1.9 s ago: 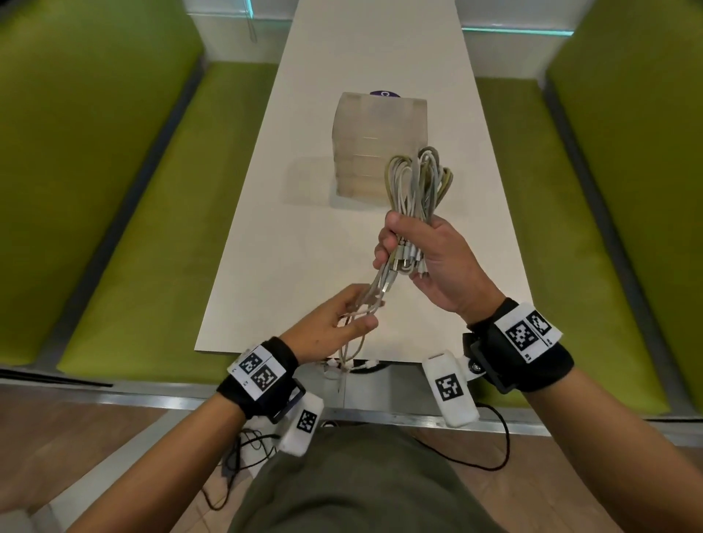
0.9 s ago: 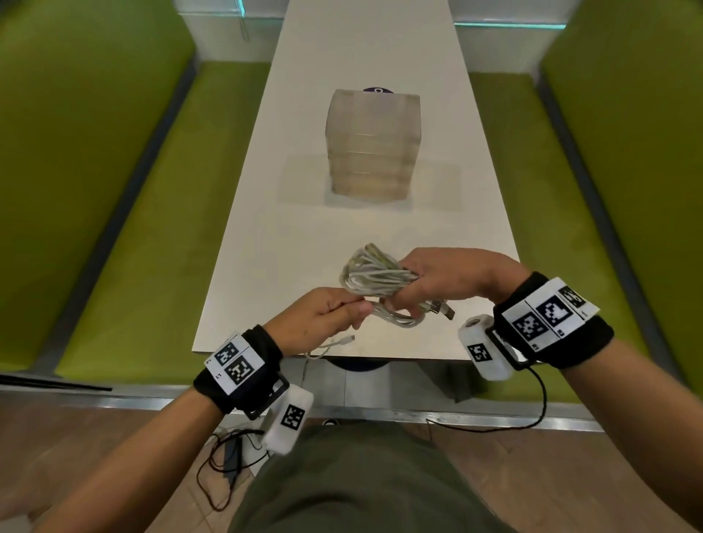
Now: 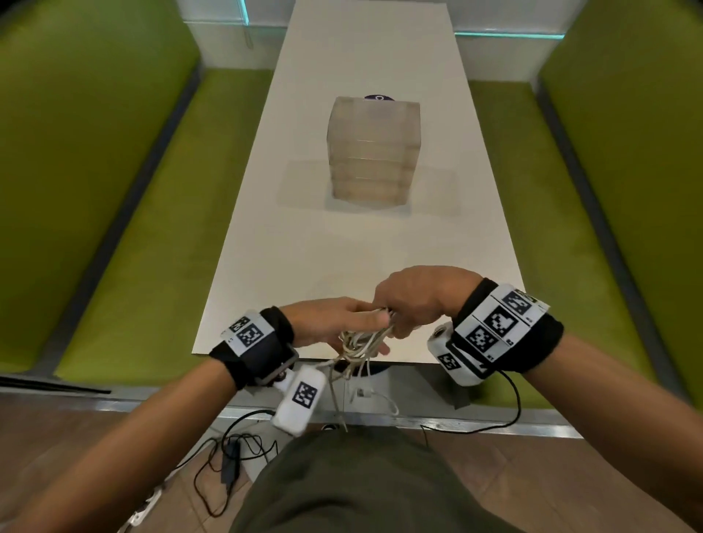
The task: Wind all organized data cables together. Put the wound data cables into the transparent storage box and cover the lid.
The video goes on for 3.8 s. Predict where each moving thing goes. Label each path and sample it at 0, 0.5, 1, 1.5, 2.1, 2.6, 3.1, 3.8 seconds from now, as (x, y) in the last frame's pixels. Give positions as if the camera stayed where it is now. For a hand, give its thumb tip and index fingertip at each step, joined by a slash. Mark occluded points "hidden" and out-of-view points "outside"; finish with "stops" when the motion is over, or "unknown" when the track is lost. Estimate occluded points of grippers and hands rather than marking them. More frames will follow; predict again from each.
bundle of white data cables: (364, 339) (371, 325) (390, 267) (365, 257) (351, 263) (342, 271) (356, 288) (375, 255)
left hand: (393, 315)/(394, 333) (385, 350)/(386, 348) (370, 304)/(378, 311) (319, 228)/(351, 249) (313, 230)/(337, 226) (367, 245)/(349, 236) (369, 258)/(353, 247) (368, 317)/(355, 302)
right hand: (397, 328)/(391, 332) (379, 351)/(395, 341) (398, 289)/(410, 287) (350, 276)/(364, 285) (332, 284)/(356, 281) (331, 295)/(335, 295) (338, 309)/(339, 313) (364, 280)/(372, 288)

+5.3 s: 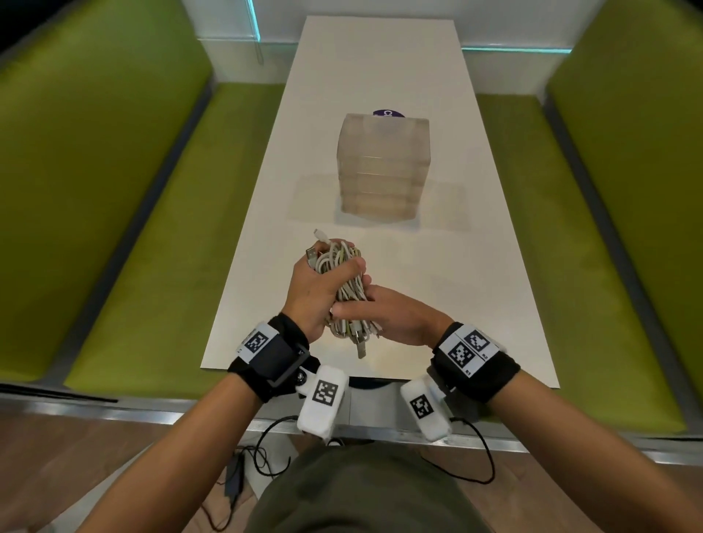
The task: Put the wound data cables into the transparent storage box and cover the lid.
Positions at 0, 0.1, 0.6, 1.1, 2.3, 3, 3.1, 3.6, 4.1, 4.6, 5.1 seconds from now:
bundle of white data cables: (345, 288) (332, 286) (326, 256) (315, 230) (346, 283) (348, 283) (347, 285) (335, 291) (369, 299) (367, 316) (372, 308)
transparent plastic storage box: (383, 167) (383, 167) (383, 167) (389, 178) (388, 234) (388, 234) (388, 234) (388, 234) (388, 234) (388, 234) (383, 228)
clear drawer with yellow handle: hidden hidden hidden hidden (382, 293) (375, 330) (376, 330) (378, 336) stops
left hand: (358, 263)/(353, 255) (349, 258)/(344, 253) (348, 246)/(338, 229) (334, 235)/(332, 189) (351, 301)/(381, 245) (352, 299)/(378, 244) (351, 300)/(379, 245) (358, 297)/(373, 240) (353, 251)/(355, 229) (375, 258)/(379, 230) (369, 255)/(377, 233)
right hand: (332, 309)/(320, 310) (341, 300)/(323, 303) (360, 224)/(367, 207) (403, 186)/(398, 178) (392, 324)/(380, 304) (372, 360)/(368, 350) (380, 356)/(369, 340) (346, 327)/(365, 284) (345, 310)/(353, 257) (386, 322)/(387, 322) (357, 314)/(409, 288)

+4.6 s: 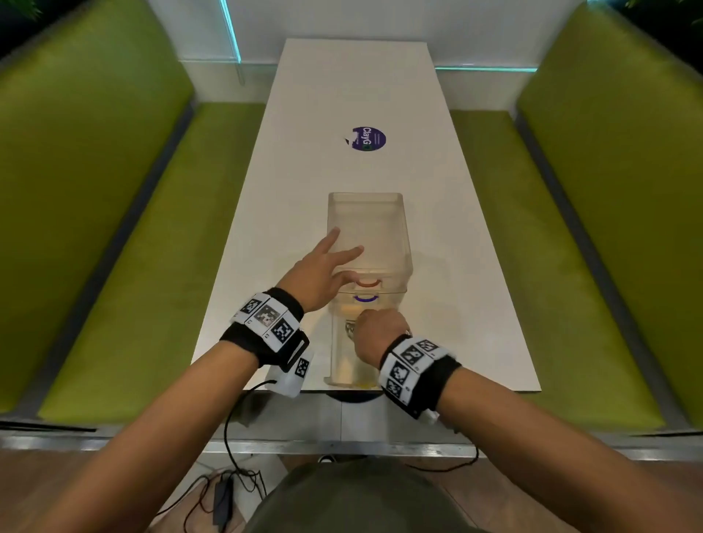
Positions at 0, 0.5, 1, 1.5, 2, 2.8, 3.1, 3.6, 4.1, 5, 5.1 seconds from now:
bundle of white data cables: (353, 329) (358, 320) (352, 335) (351, 326) (362, 329) (355, 319) stops
clear drawer with yellow handle: (358, 352) (358, 352) (358, 352) (358, 352) (358, 352) (359, 329) (358, 330) (358, 330) (358, 330) (357, 332) (358, 323)
left hand: (358, 271)/(361, 244) (352, 269)/(359, 247) (354, 269)/(359, 248) (351, 268)/(361, 247) (352, 270)/(362, 249) (334, 261)/(354, 242) (336, 262)/(354, 244) (341, 263)/(354, 243) (343, 265)/(354, 244) (330, 265)/(352, 247) (329, 264)/(353, 246)
right hand: (371, 334)/(372, 334) (342, 327)/(392, 300) (340, 360)/(356, 317) (342, 342)/(356, 322) (326, 395)/(345, 336) (362, 351)/(348, 313) (361, 354)/(341, 316) (344, 359)/(340, 344) (345, 353)/(344, 356) (383, 373)/(375, 353) (381, 358)/(376, 344)

